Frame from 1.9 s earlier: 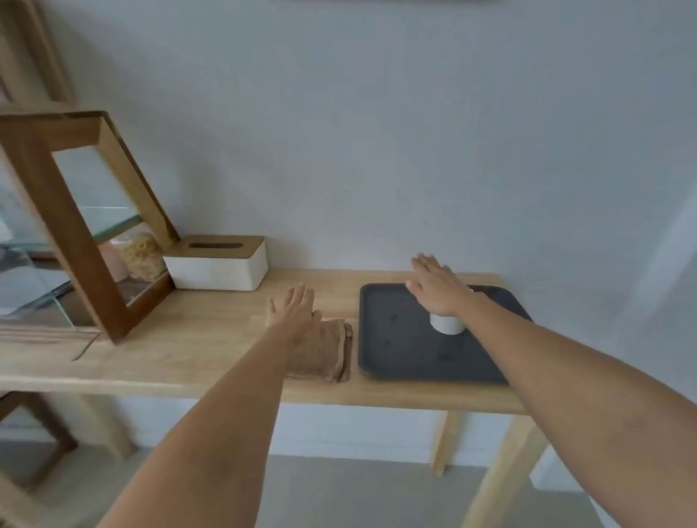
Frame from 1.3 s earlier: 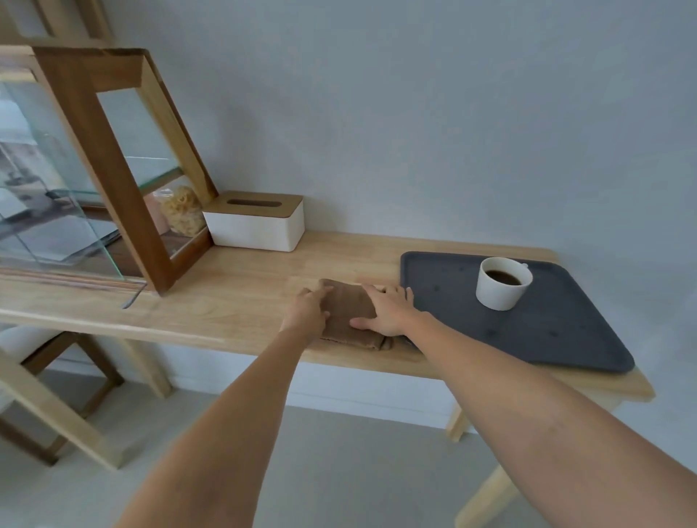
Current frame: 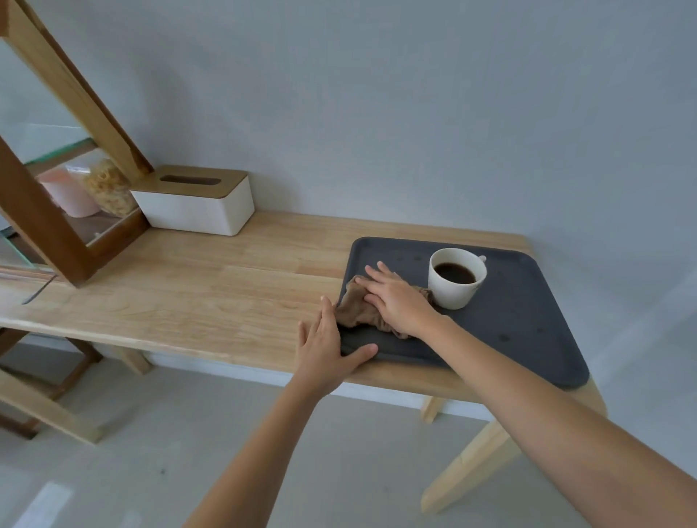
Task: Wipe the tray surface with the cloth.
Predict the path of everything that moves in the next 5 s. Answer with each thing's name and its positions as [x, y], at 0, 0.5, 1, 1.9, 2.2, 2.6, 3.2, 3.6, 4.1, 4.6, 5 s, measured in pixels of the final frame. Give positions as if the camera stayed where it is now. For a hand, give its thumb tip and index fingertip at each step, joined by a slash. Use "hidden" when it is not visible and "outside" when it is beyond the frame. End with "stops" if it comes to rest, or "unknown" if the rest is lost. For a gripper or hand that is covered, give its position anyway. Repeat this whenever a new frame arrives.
brown cloth: [372, 306] [379, 267] [391, 315] [508, 341] [502, 345] [502, 345] [502, 345] [502, 345] [502, 345] [479, 310] [440, 266]
white coffee cup: [455, 279] [455, 279] [455, 279] [455, 279] [455, 279] [454, 276] [392, 241] [383, 241] stops
left hand: [376, 342]/[322, 294] [373, 340]/[331, 296] [372, 341]/[333, 300] [370, 343]/[334, 301] [418, 302]/[389, 259] [453, 296]/[437, 260] [393, 256]/[378, 228] [383, 258]/[369, 231] [389, 301]/[356, 269] [410, 327]/[369, 287] [409, 325]/[367, 287]
right hand: [368, 293]/[358, 275] [384, 255]/[364, 238] [370, 314]/[363, 294] [500, 344]/[484, 317] [490, 297]/[494, 266] [475, 290]/[477, 261] [412, 251]/[408, 227] [402, 251]/[397, 230] [474, 300]/[460, 283] [458, 313]/[442, 296] [416, 261]/[408, 251]

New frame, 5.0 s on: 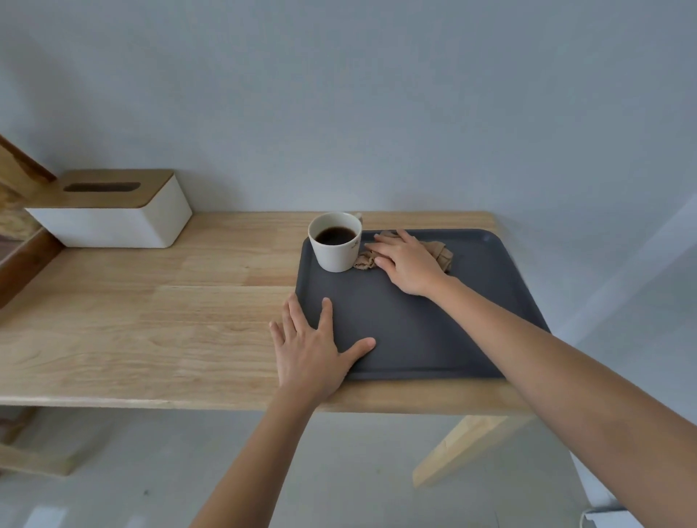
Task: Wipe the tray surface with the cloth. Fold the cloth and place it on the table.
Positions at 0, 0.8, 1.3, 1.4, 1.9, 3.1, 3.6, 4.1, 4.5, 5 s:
brown cloth: [405, 255] [474, 298] [468, 282] [465, 266] [445, 295] [405, 280] [231, 258] [207, 339] [220, 337] [213, 338]
left hand: [372, 336]/[323, 294] [372, 333]/[323, 295] [371, 336]/[325, 295] [371, 336]/[326, 295] [372, 334]/[324, 293] [361, 250]/[361, 265] [183, 226]/[181, 221] [174, 359]/[179, 337] [192, 377]/[201, 311] [262, 268]/[247, 233]
right hand: [377, 256]/[368, 245] [456, 298]/[446, 275] [449, 275]/[441, 258] [445, 257]/[439, 242] [424, 296]/[413, 272] [433, 235]/[436, 243] [281, 223]/[273, 226] [244, 354]/[241, 326] [241, 373]/[255, 313] [342, 263]/[347, 248]

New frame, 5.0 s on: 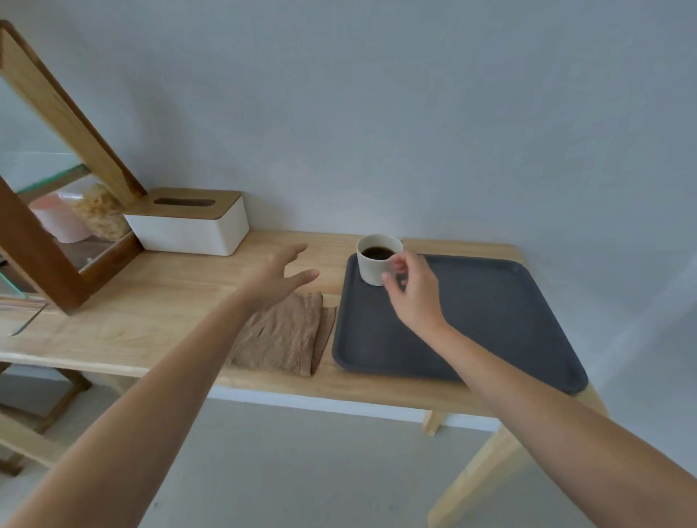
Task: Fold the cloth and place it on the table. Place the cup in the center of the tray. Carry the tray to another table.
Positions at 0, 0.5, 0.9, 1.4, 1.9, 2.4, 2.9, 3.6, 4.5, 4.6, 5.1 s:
white coffee cup: [378, 259] [379, 259] [391, 262] [449, 278] [448, 288] hidden hidden hidden hidden hidden hidden
dark gray tray: [455, 318] [455, 318] [455, 318] [455, 318] [455, 318] [447, 320] [462, 325] outside outside outside outside
left hand: [320, 272]/[306, 245] [383, 278]/[360, 253] [391, 273]/[373, 251] [442, 290]/[433, 266] [442, 302]/[436, 274] [354, 292]/[350, 281] [366, 287]/[365, 293] [581, 305]/[576, 312] outside outside outside
right hand: [387, 274]/[391, 262] [391, 283]/[396, 244] [398, 286]/[413, 246] [452, 303]/[477, 259] [452, 313]/[481, 274] [546, 321]/[542, 302] [577, 323]/[566, 304] outside unknown

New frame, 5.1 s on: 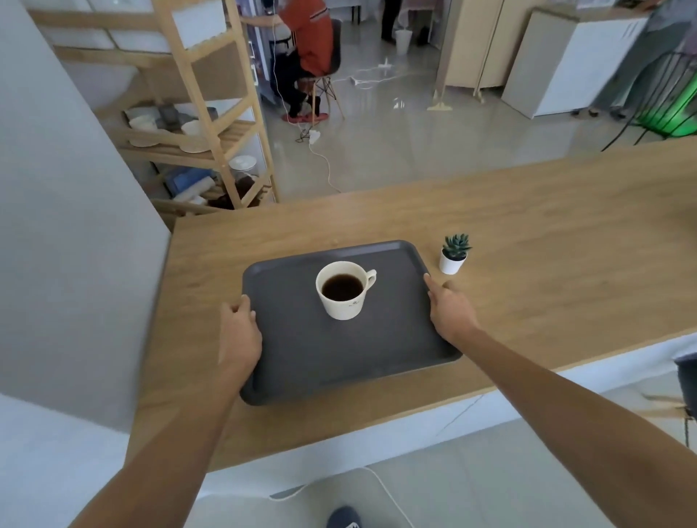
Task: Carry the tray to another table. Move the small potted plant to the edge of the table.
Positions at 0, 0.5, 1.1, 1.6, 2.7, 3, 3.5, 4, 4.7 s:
dark gray tray: [344, 320] [332, 282] stops
small succulent in white pot: [454, 255] [454, 255] [454, 255] [454, 255] [454, 255] [454, 255] [425, 201] [239, 189] [187, 212]
left hand: [249, 312]/[245, 298] [254, 275]/[248, 267] [258, 273]/[251, 262] [320, 271]/[316, 258] [407, 275]/[403, 265] [444, 255]/[438, 256] [417, 200]/[427, 204] [222, 190]/[237, 190] [173, 213]/[182, 214]
right hand: [435, 295]/[427, 274] [412, 263]/[404, 243] [408, 259]/[402, 242] [371, 255]/[357, 240] [482, 270]/[475, 263] [478, 266]/[468, 254] [450, 209]/[437, 203] [263, 189]/[250, 189] [205, 213]/[203, 209]

